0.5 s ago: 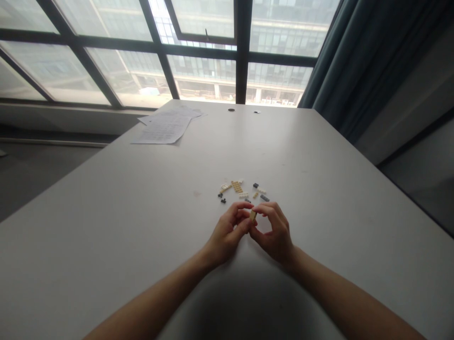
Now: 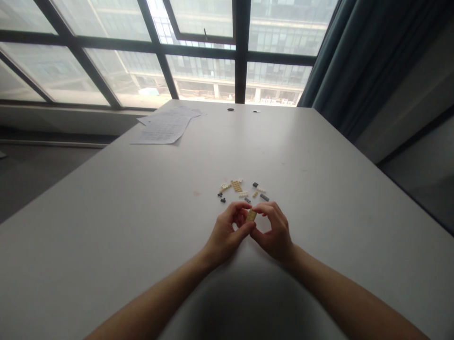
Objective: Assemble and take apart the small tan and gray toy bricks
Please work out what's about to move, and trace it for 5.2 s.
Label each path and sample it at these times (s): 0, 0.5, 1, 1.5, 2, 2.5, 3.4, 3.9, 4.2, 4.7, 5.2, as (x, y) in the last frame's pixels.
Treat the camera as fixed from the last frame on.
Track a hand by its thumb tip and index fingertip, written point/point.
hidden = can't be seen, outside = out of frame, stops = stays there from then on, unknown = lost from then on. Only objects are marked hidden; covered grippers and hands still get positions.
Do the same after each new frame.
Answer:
tan 2x4 brick: (251, 216) (250, 216) (251, 215) (249, 214) (248, 215) (248, 216) (250, 214) (261, 204) (271, 197) (258, 235) (254, 241)
left hand: (254, 222)/(251, 209) (253, 221)/(250, 209) (250, 217)/(249, 210) (251, 218)/(249, 210) (251, 219)/(249, 211) (252, 219)/(249, 212) (250, 220)/(248, 208) (227, 205)/(227, 200) (210, 220)/(210, 217) (213, 221)/(214, 218) (215, 222)/(217, 220)
right hand: (251, 223)/(253, 212) (252, 222)/(253, 213) (249, 223)/(252, 213) (248, 223)/(251, 213) (249, 223)/(249, 213) (248, 224)/(247, 212) (250, 221)/(249, 209) (259, 211)/(262, 200) (277, 196)/(270, 202) (264, 245)/(257, 232) (259, 249)/(252, 233)

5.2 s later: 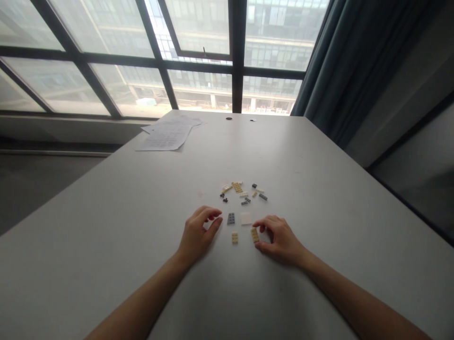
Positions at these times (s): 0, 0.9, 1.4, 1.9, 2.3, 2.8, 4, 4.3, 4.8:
small white brick piece: (225, 187) (226, 186) (227, 186) (228, 190) (230, 196) (235, 203) (236, 202) (244, 201) (260, 216)
left hand: (220, 218)/(221, 216) (227, 188)/(227, 188) (226, 189)/(229, 184) (225, 188)/(227, 188) (226, 196)/(227, 197) (232, 207)/(236, 201) (240, 208)/(232, 202) (232, 204)/(229, 202) (220, 210)/(220, 211)
right hand: (259, 243)/(253, 229) (263, 229)/(259, 224) (264, 220)/(261, 218) (258, 210)/(256, 208) (241, 197)/(237, 203) (237, 202)/(236, 209) (240, 200)/(237, 201) (250, 199)/(247, 200) (265, 223)/(259, 223)

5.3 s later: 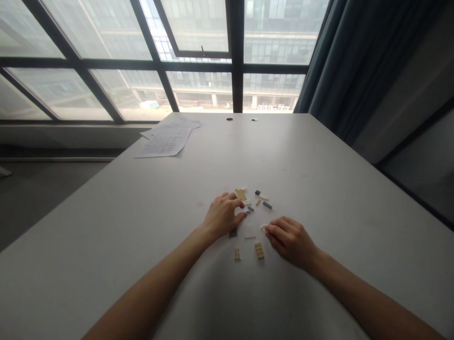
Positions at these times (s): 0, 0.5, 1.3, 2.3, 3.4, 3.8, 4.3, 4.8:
small gray brick: (247, 212) (250, 216) (239, 222) (229, 220) (217, 229) stops
small gray brick: (250, 209) (250, 209) (250, 209) (250, 209) (246, 216) (240, 223) stops
left hand: (244, 213)/(244, 210) (248, 218)/(248, 218) (238, 222)/(237, 224) (225, 225)/(228, 223) (216, 232)/(221, 227) (237, 226)/(239, 223) (235, 226)/(235, 222) (235, 225)/(232, 222)
right hand: (269, 234)/(264, 232) (262, 221)/(258, 222) (243, 224)/(238, 222) (252, 215)/(247, 209) (249, 216)/(247, 217) (242, 224)/(241, 220) (240, 226)/(242, 224) (245, 227)/(242, 227)

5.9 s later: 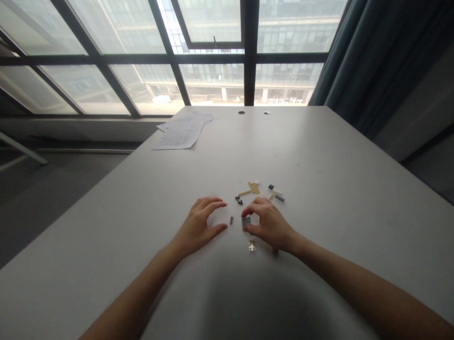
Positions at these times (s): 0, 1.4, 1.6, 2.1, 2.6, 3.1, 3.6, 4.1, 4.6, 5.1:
small gray brick: (243, 218) (235, 221) stops
tiny dark gray piece: (238, 198) (238, 198) (238, 198) (237, 196) (238, 192) (254, 205) (259, 208) (257, 207) (258, 214) (289, 217)
left hand: (228, 225)/(230, 209) (231, 225)/(232, 215) (230, 221)/(230, 209) (236, 198)/(240, 197) (238, 191)/(239, 194) (255, 203)/(258, 208) (256, 211)/(261, 204) (256, 210)/(258, 203) (261, 221)/(257, 219) (239, 206)/(235, 206)
right hand: (246, 226)/(241, 218) (244, 215)/(239, 212) (268, 211)/(265, 209) (286, 211)/(283, 211) (281, 207)/(278, 207) (259, 206)/(255, 203) (260, 205)/(260, 210) (258, 207)/(256, 207) (259, 217)/(257, 212) (293, 217)/(286, 217)

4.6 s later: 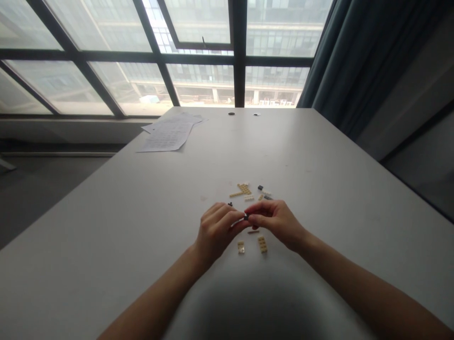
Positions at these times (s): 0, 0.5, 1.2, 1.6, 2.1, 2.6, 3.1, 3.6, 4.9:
tiny dark gray piece: (246, 216) (278, 217) stops
tiny dark gray piece: (230, 204) (230, 204) (232, 205) (257, 206) (262, 213) (288, 222) (282, 222) stops
left hand: (249, 223)/(246, 221) (227, 208)/(223, 209) (232, 205)/(233, 207) (258, 206)/(258, 212) (261, 211)/(261, 223) (240, 201)/(238, 206) (228, 202)/(226, 205) (227, 202)/(225, 205) (233, 195)/(233, 197)
right hand: (247, 219)/(245, 214) (281, 217)/(275, 217) (282, 214)/(277, 211) (268, 214)/(264, 202) (261, 217)/(258, 210) (288, 225)/(286, 221) (285, 226)/(281, 222) (285, 220)/(282, 220) (287, 216)/(285, 217)

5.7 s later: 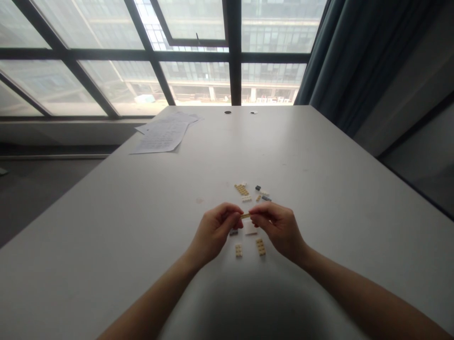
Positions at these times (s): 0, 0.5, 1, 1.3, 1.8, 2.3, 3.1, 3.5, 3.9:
long thin tan plate: (245, 215) (248, 214) (263, 234) (280, 232) (280, 250) (279, 250) (266, 238) stops
left hand: (241, 213)/(242, 216) (242, 216)/(242, 218) (264, 246)/(254, 243) (261, 242)/(254, 243) (255, 237)/(252, 240) (252, 234)/(250, 238) (267, 252)/(265, 240) (264, 255)/(269, 254) (264, 255)/(271, 256)
right hand: (253, 216)/(251, 213) (256, 210)/(255, 209) (267, 220)/(267, 220) (286, 228)/(286, 232) (290, 248)/(281, 241) (279, 259)/(273, 247) (265, 230)/(267, 228) (265, 231)/(264, 224) (268, 256)/(265, 224)

